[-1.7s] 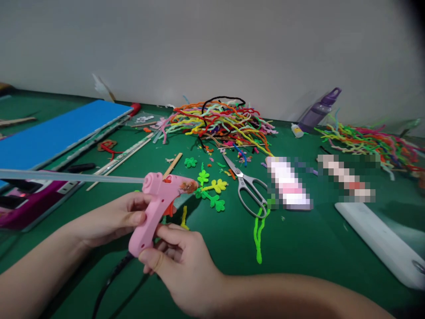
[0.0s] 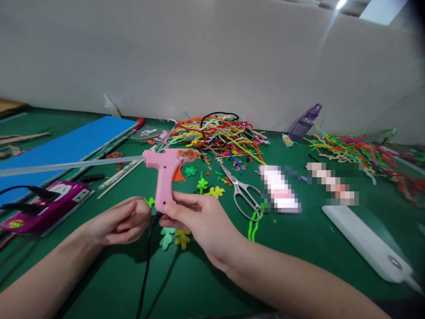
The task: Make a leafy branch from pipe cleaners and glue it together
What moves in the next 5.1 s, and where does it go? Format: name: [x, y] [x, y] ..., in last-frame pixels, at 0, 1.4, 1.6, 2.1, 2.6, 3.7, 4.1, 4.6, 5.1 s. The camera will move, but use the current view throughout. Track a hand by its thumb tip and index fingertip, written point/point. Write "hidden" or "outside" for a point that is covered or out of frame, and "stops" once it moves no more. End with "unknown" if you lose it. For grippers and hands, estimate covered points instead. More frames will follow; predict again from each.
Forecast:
yellow pipe cleaner leaf: [182, 237] [182, 237] [182, 237] [182, 237] [182, 237] [193, 230] [192, 230] [188, 236] [189, 232]
left hand: [135, 203]/[120, 231] [127, 241]/[123, 247] [129, 239]/[125, 245] [129, 238]/[126, 244] [124, 205]/[120, 221] [132, 195]/[122, 217] [134, 191]/[124, 214] [140, 194]/[127, 216] [141, 194]/[127, 215]
right hand: [158, 206]/[151, 195] [169, 183]/[165, 189] [166, 183]/[164, 188] [163, 182]/[164, 184] [176, 203]/[176, 198] [210, 236]/[206, 238] [203, 236]/[202, 234] [196, 250]/[185, 240] [194, 250]/[192, 246]

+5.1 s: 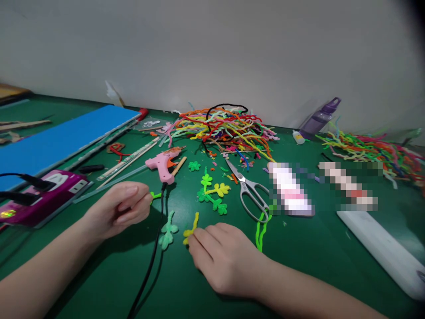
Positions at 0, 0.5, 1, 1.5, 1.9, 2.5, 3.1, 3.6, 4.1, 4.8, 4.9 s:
yellow pipe cleaner leaf: [191, 233] [199, 218] [199, 215] [215, 190] [207, 203] [203, 211] [203, 211] [203, 212] [203, 213] stops
left hand: [139, 188]/[123, 211] [139, 188]/[123, 213] [141, 188]/[126, 211] [141, 188]/[130, 211] [144, 188]/[137, 210] stops
right hand: [196, 252]/[194, 247] [210, 241]/[200, 228] [206, 225]/[211, 223] [225, 202]/[217, 194] [213, 217]/[212, 217] [207, 225]/[214, 233] [206, 225]/[210, 230] [206, 225]/[212, 231] [213, 211]/[207, 207] [206, 215]/[200, 210] [206, 215]/[201, 211]

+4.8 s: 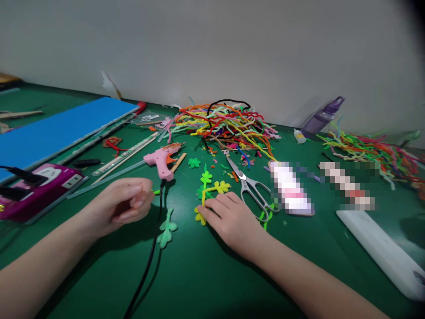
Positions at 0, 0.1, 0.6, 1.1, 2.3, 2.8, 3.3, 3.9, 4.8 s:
pink hot glue gun: [161, 159] [161, 159] [161, 159] [161, 159] [161, 159] [161, 159] [157, 158] [157, 158] [123, 161]
mint green pipe cleaner leaf: [167, 229] [167, 229] [167, 229] [167, 229] [169, 226] [180, 210] stops
left hand: [142, 185]/[136, 207] [144, 186]/[136, 208] [142, 186]/[134, 208] [143, 185]/[136, 208] [140, 174]/[135, 197] [141, 173]/[134, 197] [133, 170]/[129, 194] [134, 171]/[128, 197] [110, 170]/[144, 181]
right hand: [206, 214]/[200, 208] [206, 213]/[201, 209] [207, 213]/[205, 210] [208, 213]/[204, 211] [176, 291]/[164, 254] [174, 243]/[180, 210] [150, 171]/[173, 171] [151, 172]/[165, 174] [98, 207]/[140, 210]

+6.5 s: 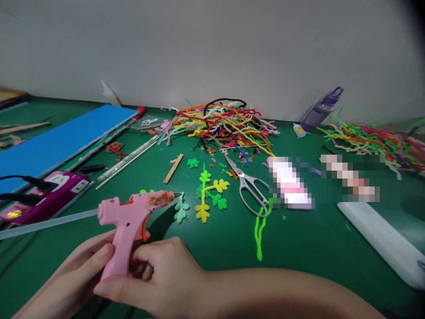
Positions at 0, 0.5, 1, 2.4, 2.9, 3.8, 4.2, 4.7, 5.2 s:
pink hot glue gun: [130, 221] [131, 220] [132, 220] [134, 217] [134, 216] [136, 213] stops
left hand: [127, 243]/[136, 237] [128, 244]/[132, 239] [124, 247]/[127, 238] [131, 241]/[132, 233] [133, 239]/[134, 234] [137, 238]/[137, 230] [134, 237]/[137, 232] [136, 235]/[140, 231] [138, 235]/[139, 230]
right hand: [95, 300]/[124, 287] [87, 306]/[126, 286] [87, 309]/[124, 286] [99, 290]/[121, 282] [102, 284]/[119, 279] [105, 279]/[121, 276] [106, 278]/[120, 272] [107, 276]/[119, 269] [104, 280]/[119, 268]

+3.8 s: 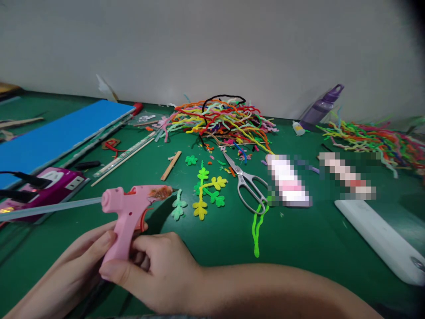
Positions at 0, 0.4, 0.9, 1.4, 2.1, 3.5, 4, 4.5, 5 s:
pink hot glue gun: [131, 210] [132, 210] [133, 208] [133, 208] [135, 208] [130, 219] [131, 220] [130, 219] [138, 210]
left hand: [131, 235]/[132, 228] [128, 235]/[132, 229] [131, 233]/[136, 228] [132, 232]/[135, 227] [133, 230]/[136, 227] [126, 237]/[131, 245] [128, 238]/[133, 249] [123, 240]/[131, 245] [129, 234]/[138, 241]
right hand: [98, 277]/[116, 273] [99, 276]/[115, 270] [100, 274]/[114, 266] [97, 278]/[114, 265] [103, 268]/[113, 263] [91, 297]/[123, 288] [91, 303]/[125, 291] [92, 301]/[124, 285] [105, 282]/[128, 274]

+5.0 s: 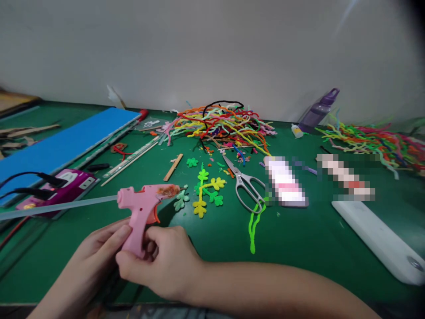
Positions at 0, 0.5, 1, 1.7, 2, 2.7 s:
pink hot glue gun: [143, 206] [144, 197] [156, 173] [166, 150] stops
left hand: [135, 226]/[143, 235] [146, 223]/[149, 223] unknown
right hand: [114, 266]/[134, 262] [122, 250]/[141, 250] [151, 213]/[156, 209] [167, 249]/[163, 251] [168, 252]/[164, 255] [167, 263]/[169, 266]

